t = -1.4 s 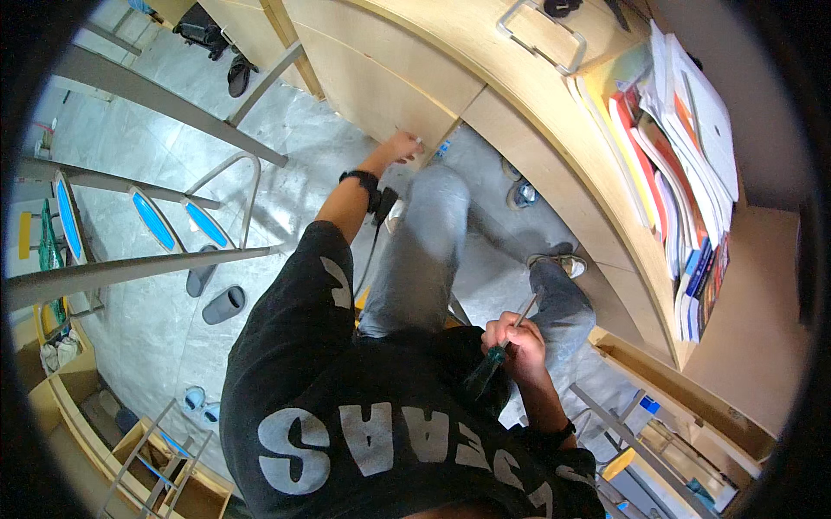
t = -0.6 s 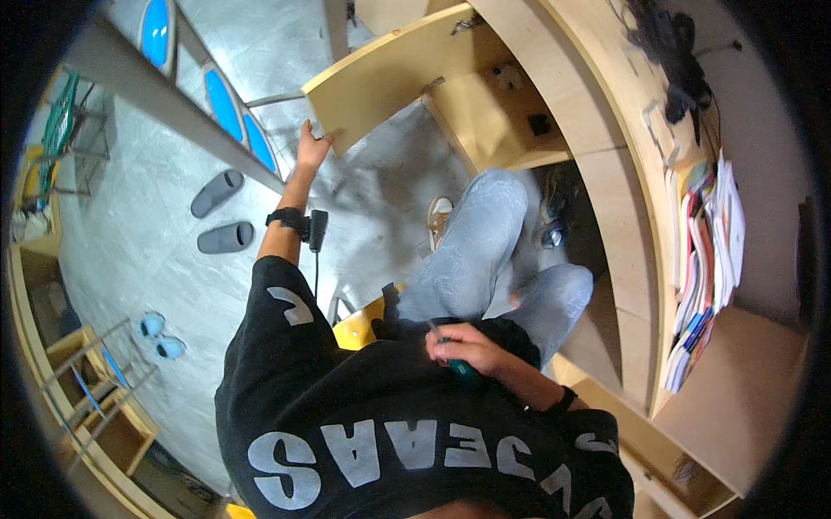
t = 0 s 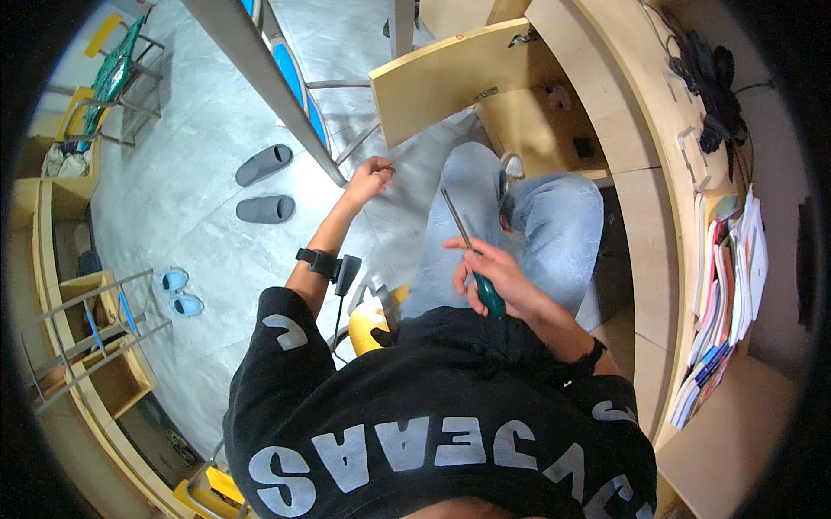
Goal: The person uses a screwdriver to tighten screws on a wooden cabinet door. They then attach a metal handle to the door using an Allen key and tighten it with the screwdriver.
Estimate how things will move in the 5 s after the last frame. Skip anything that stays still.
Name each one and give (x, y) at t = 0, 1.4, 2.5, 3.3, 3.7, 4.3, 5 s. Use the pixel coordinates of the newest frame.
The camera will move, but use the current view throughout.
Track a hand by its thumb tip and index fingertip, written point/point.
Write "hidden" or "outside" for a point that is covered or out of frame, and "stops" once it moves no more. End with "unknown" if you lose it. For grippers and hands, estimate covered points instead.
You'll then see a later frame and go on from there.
green-handled screwdriver: (475, 263) (427, 153) (413, 141) stops
left hand: (388, 172)/(390, 164) (396, 121)/(404, 121) (386, 116)/(391, 112) (389, 115)/(394, 111) (404, 115)/(409, 116) (418, 133)/(427, 140) (422, 141)/(418, 151)
right hand: (469, 255)/(449, 250) (426, 153)/(426, 166) (416, 139)/(413, 156) (418, 140)/(415, 157) (418, 137)/(414, 154) (427, 155)/(421, 163) (422, 160)/(419, 168)

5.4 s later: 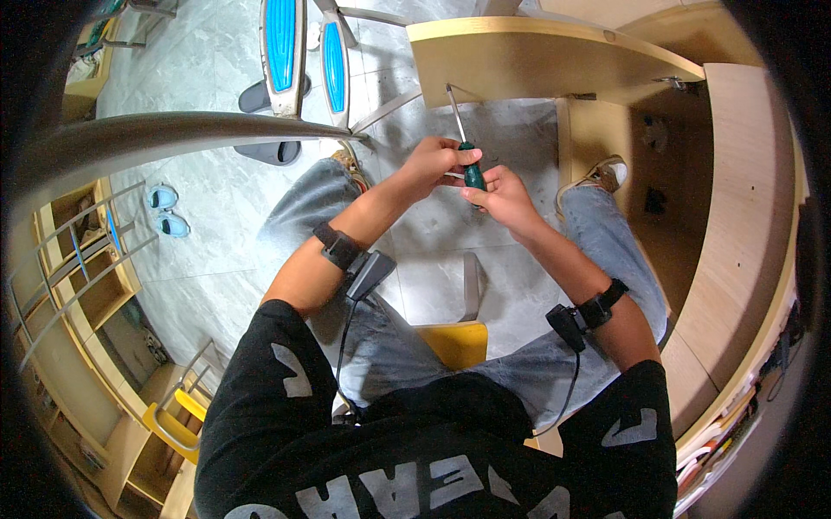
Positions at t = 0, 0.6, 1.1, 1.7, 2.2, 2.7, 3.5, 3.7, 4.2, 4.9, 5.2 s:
right hand: (462, 192)/(474, 191) (469, 184)/(457, 186) (464, 186)/(462, 186) (458, 190)/(475, 184) (459, 188)/(465, 182) (473, 187)/(467, 185) (465, 183)/(470, 183) (476, 175)/(469, 183) (469, 183)/(460, 187) (460, 192)/(467, 185) (462, 192)/(463, 185)

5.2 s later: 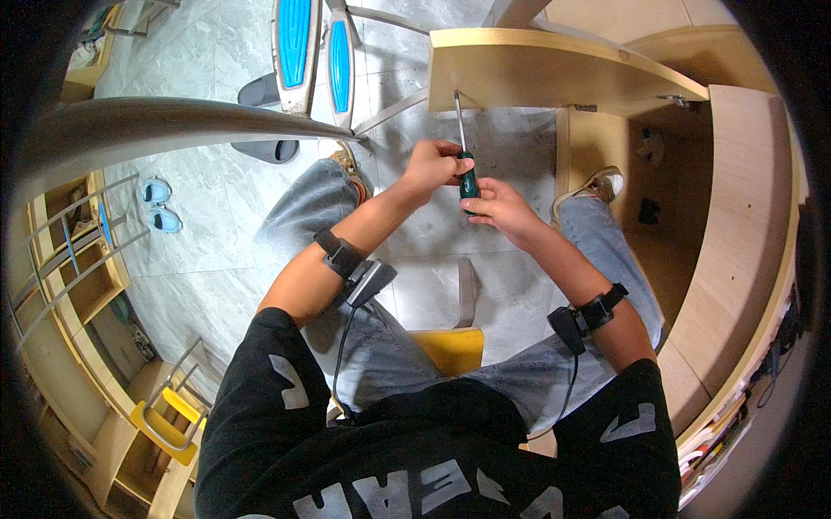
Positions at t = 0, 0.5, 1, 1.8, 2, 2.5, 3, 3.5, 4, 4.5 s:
left hand: (473, 160)/(469, 156) (473, 160)/(472, 154) (483, 161)/(468, 161) (470, 155)/(474, 146) (471, 154)/(472, 143) (484, 156)/(467, 154) (466, 154)/(460, 140) (479, 154)/(472, 154) (483, 156)/(469, 158) (471, 157)/(477, 153)

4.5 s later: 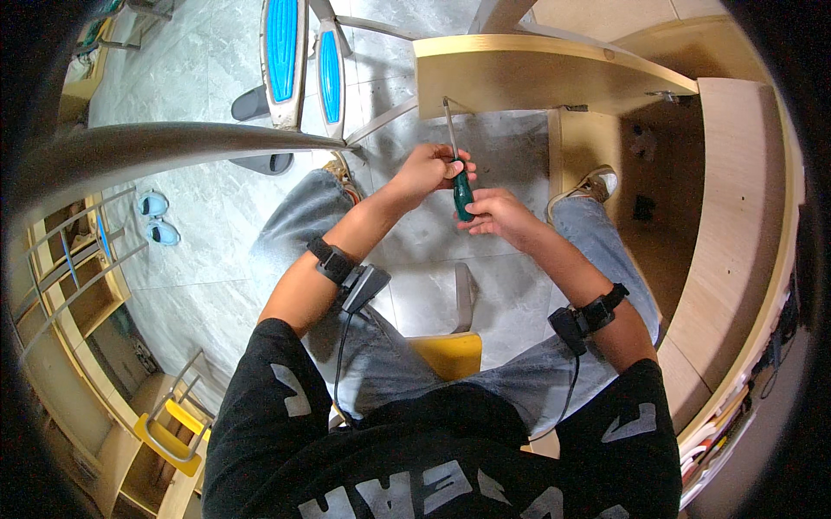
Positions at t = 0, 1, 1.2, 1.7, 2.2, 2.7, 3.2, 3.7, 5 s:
right hand: (467, 203)/(460, 207) (456, 215)/(469, 212) (453, 214)/(459, 211) (468, 201)/(456, 196) (459, 206)/(462, 198) (453, 212)/(459, 201) (466, 191)/(456, 197) (456, 202)/(463, 198) (454, 210)/(464, 212)

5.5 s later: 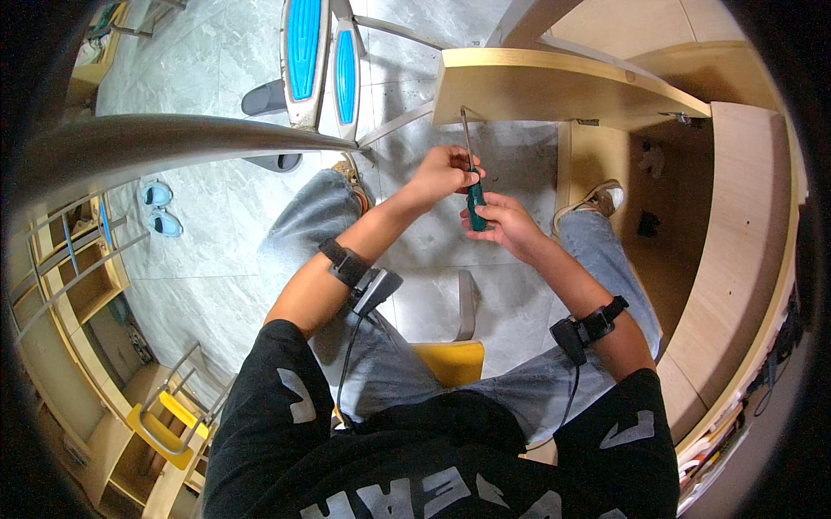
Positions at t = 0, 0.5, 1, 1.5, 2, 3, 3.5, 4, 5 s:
left hand: (476, 176)/(479, 165) (485, 174)/(483, 173) (480, 178)/(484, 173) (480, 182)/(479, 173) (467, 177)/(464, 170) (471, 167)/(469, 160) (472, 166)/(467, 160) (478, 156)/(476, 155) (464, 171)/(467, 156)
right hand: (476, 205)/(470, 203) (470, 215)/(478, 203) (462, 223)/(469, 206) (456, 218)/(462, 215) (451, 202)/(456, 207) (455, 193)/(459, 196) (456, 191)/(461, 196) (463, 178)/(465, 186) (461, 202)/(458, 200)

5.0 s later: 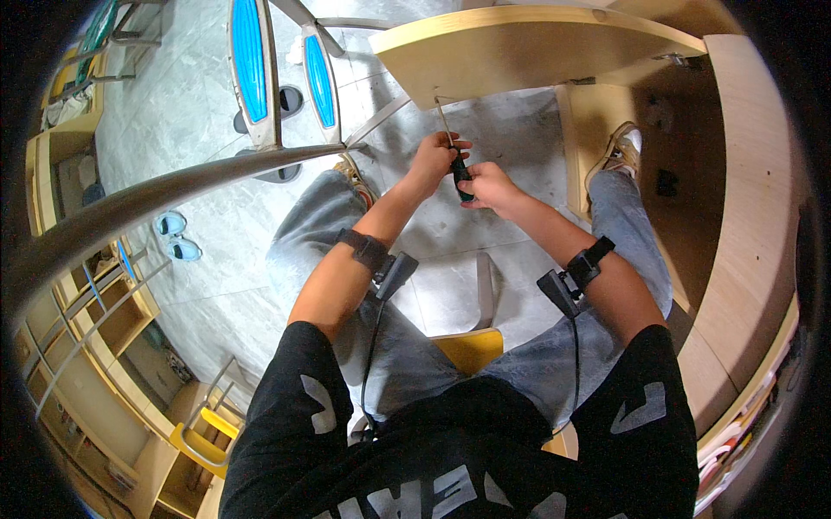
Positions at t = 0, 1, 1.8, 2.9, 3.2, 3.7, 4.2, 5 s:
left hand: (457, 153)/(459, 136) (460, 155)/(452, 163) (455, 153)/(460, 143) (458, 148)/(449, 159) (459, 144)/(461, 153) (467, 151)/(455, 159) (462, 147)/(464, 144) (468, 146)/(459, 152)
right hand: (459, 185)/(457, 183) (455, 187)/(464, 180) (455, 188)/(452, 182) (459, 184)/(456, 181) (452, 189)/(465, 179) (452, 186)/(470, 172) (466, 183)/(466, 186) (453, 191)/(467, 182)

